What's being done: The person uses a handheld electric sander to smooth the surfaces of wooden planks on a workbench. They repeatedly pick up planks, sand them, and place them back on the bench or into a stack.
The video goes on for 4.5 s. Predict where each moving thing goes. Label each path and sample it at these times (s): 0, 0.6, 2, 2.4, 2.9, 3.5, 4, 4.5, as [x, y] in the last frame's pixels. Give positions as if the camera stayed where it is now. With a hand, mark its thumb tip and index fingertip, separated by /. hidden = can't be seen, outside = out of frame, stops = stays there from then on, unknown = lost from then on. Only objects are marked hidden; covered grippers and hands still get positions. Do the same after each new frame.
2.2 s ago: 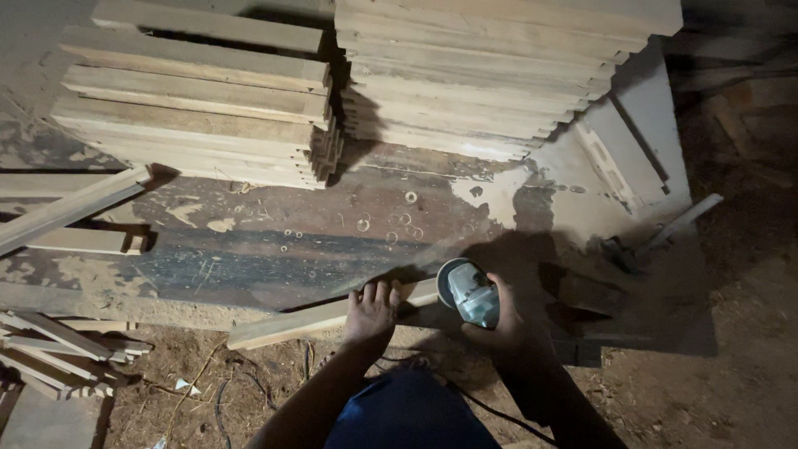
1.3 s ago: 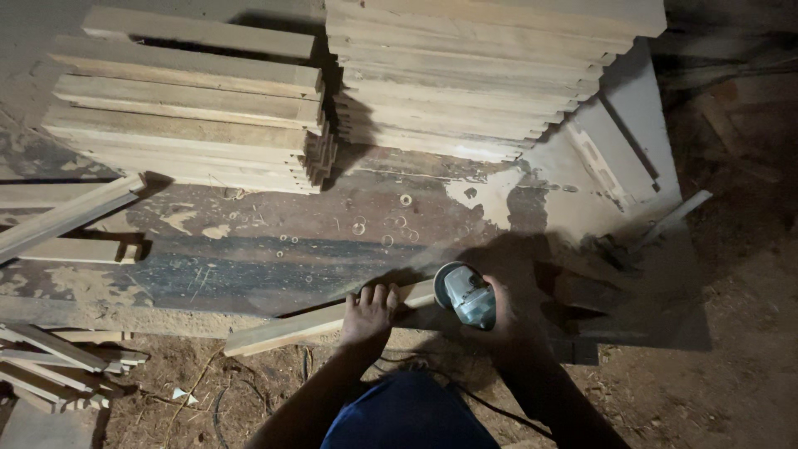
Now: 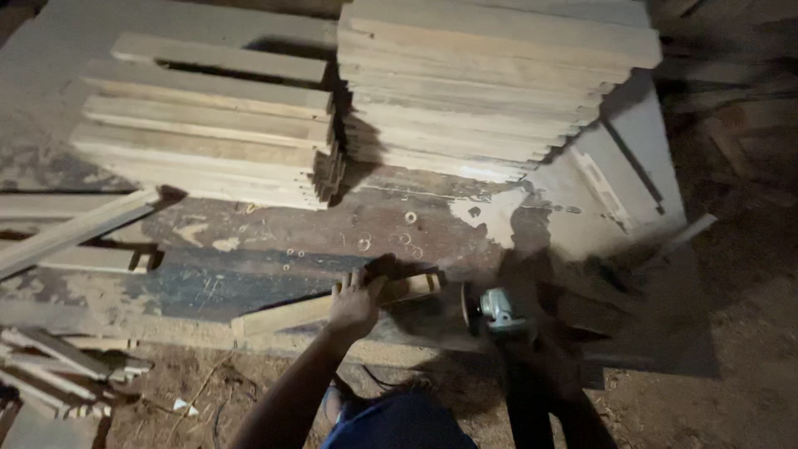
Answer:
handheld electric disc sander: [497, 312] [475, 307] [492, 315] [475, 303] [463, 299] stops
left hand: [374, 294]/[384, 270] [378, 317]/[389, 282] [389, 311]/[391, 291] [379, 314]/[387, 288] [374, 315]/[386, 286] stops
right hand: [491, 337]/[508, 303] [478, 351]/[492, 327] [504, 348]/[503, 330] [467, 332]/[491, 294] [458, 326]/[480, 286] [457, 328]/[480, 283] [469, 321]/[484, 284] [462, 326]/[483, 285]

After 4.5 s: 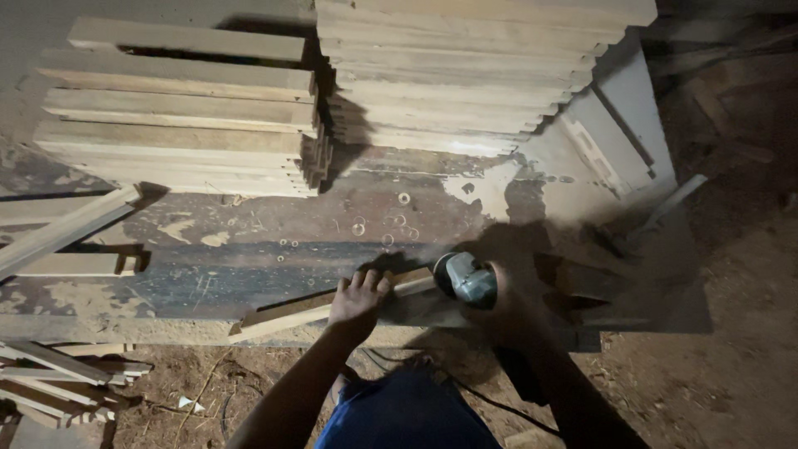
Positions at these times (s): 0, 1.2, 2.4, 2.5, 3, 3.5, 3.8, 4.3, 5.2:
handheld electric disc sander: [468, 279] [460, 270] [462, 272] [466, 272] [505, 268] [523, 303] [506, 307] [471, 280] [462, 280]
wooden plank with notched ends: [334, 306] [330, 297] [328, 300] [327, 298] [335, 289] [330, 300] [331, 300] [338, 305] [335, 309]
left hand: [368, 302]/[385, 273] [390, 293]/[374, 272] [388, 298]/[379, 268] [388, 299]/[382, 274] [371, 287]/[372, 264] [283, 284]/[295, 290] [367, 304]/[351, 286] [392, 300]/[380, 274] [384, 304]/[381, 274]
right hand: [464, 308]/[483, 265] [457, 308]/[470, 260] [460, 309]/[477, 259] [462, 307]/[474, 262] [501, 306]/[534, 266] [513, 319]/[553, 280] [497, 320]/[533, 277] [465, 318]/[496, 272] [457, 316]/[480, 267]

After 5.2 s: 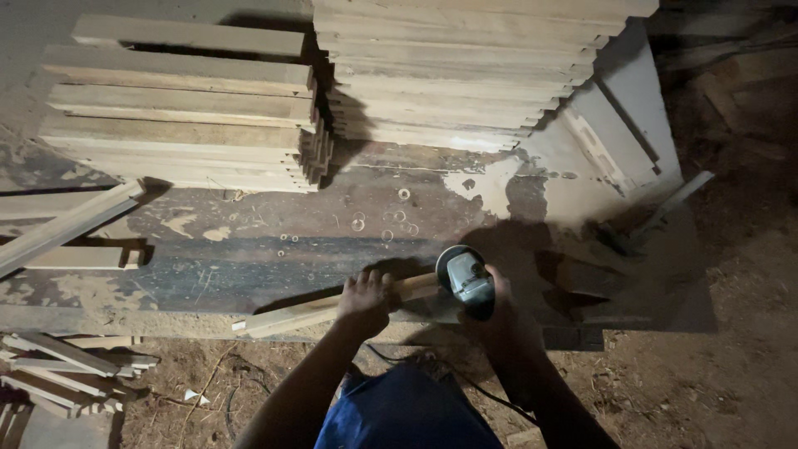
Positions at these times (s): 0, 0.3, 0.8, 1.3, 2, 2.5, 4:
handheld electric disc sander: [466, 278] [468, 280] [469, 281] [469, 276] [469, 278] [498, 278] [459, 279]
left hand: [389, 302]/[386, 273] [393, 307]/[385, 279] [383, 307]/[385, 273] [396, 302]/[385, 275] [379, 310]/[383, 275] [394, 306]/[384, 278] [367, 307]/[387, 273]
right hand: [462, 315]/[485, 266] [461, 316]/[486, 267] [468, 317]/[484, 274] [468, 314]/[477, 272] [466, 312]/[493, 265] [494, 312]/[519, 273] [456, 313]/[479, 259]

